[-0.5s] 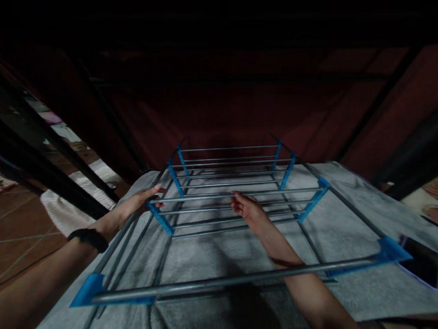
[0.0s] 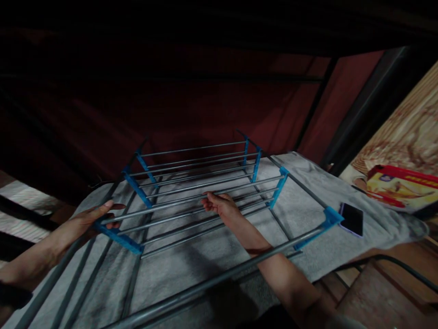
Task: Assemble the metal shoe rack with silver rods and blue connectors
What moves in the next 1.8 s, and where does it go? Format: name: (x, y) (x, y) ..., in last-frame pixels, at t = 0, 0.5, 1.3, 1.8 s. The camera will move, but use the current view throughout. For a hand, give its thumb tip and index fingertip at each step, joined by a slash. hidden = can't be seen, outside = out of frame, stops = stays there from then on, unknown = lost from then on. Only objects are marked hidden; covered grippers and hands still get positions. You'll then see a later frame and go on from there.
metal shoe rack with blue connectors: (202, 201) (204, 198) (213, 201) (212, 200)
silver metal rod: (205, 196) (206, 194) (217, 194) (214, 196)
left hand: (119, 200)/(123, 207) (122, 200)/(110, 217) (107, 200)/(113, 213) (107, 200)/(112, 215)
right hand: (208, 193)/(204, 196) (208, 194)/(205, 195) (217, 214)/(208, 209) (192, 205)/(186, 199)

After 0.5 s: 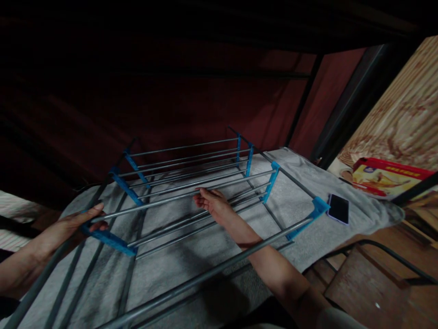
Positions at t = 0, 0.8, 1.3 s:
metal shoe rack with blue connectors: (197, 196) (206, 198) (205, 197)
silver metal rod: (198, 192) (210, 191) (206, 193)
left hand: (110, 201)/(97, 220) (93, 202)/(100, 216) (94, 203)/(100, 218)
right hand: (201, 191)/(197, 193) (210, 211)/(200, 206) (185, 203)/(178, 197)

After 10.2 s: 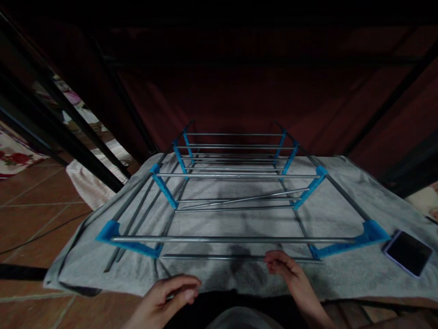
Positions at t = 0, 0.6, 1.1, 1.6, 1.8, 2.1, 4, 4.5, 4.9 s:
silver metal rod: (241, 199) (241, 199) (241, 199) (239, 198) (236, 200) (234, 197) (230, 213) stops
left hand: (188, 296)/(194, 288) (187, 224)/(182, 221) (192, 212)/(191, 209) (192, 202)/(191, 202) (190, 200)/(189, 200) (186, 194)/(186, 195) unknown
right hand: (272, 260)/(268, 260) (240, 207)/(240, 204) (239, 200)/(237, 201) (241, 207)/(238, 204) (245, 206)/(241, 203) (244, 202)/(244, 194) (264, 169)/(259, 172) (269, 170)/(266, 172) (284, 188)/(283, 185)

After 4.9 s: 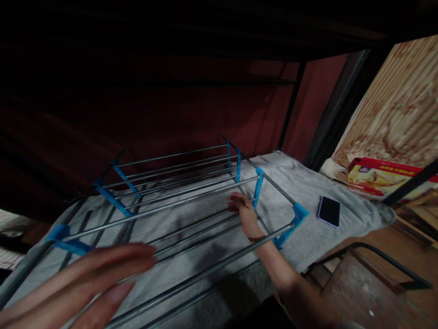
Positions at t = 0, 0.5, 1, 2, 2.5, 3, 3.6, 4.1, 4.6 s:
right hand: (234, 199)/(234, 196) (258, 186)/(262, 174) (258, 186)/(259, 174) (257, 191)/(260, 178) (258, 194)/(265, 181) (232, 226)/(225, 223) (208, 251)/(196, 251) (211, 244)/(203, 249) (214, 245)/(210, 248)

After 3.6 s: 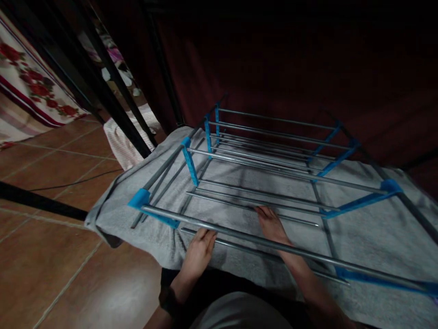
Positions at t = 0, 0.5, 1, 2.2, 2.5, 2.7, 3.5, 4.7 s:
silver metal rod: (252, 208) (251, 208) (254, 210) (255, 184) (251, 184) (250, 184) (253, 184) (265, 180)
left hand: (214, 236)/(218, 232) (214, 241)/(217, 235) (221, 242)/(224, 236) (215, 194)/(214, 188) (217, 192)/(218, 184) (218, 187)/(217, 184) (217, 181)/(218, 174) (216, 166)/(205, 162)
right hand: (260, 218)/(251, 210) (264, 214)/(256, 213) (266, 217)/(261, 216) (276, 191)/(271, 187) (277, 192)/(271, 188) (278, 192)/(272, 188) (280, 193)/(274, 188) (259, 191)/(251, 180)

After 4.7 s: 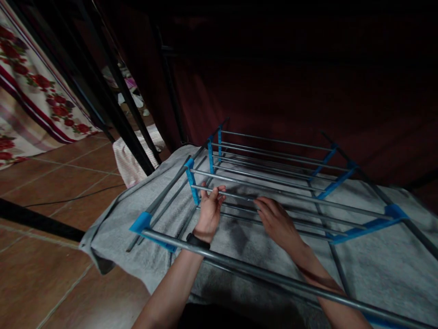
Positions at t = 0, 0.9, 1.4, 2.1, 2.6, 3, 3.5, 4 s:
left hand: (218, 187)/(208, 182) (196, 189)/(188, 181) (197, 183)/(196, 181) (196, 185)/(196, 179) (195, 186)/(195, 178) (196, 191)/(185, 180) unknown
right hand: (262, 213)/(253, 202) (227, 199)/(215, 190) (229, 196)/(217, 189) (228, 197)/(216, 189) (224, 196)/(215, 189) (224, 203)/(217, 194) (239, 191)/(230, 182) (238, 188)/(232, 184)

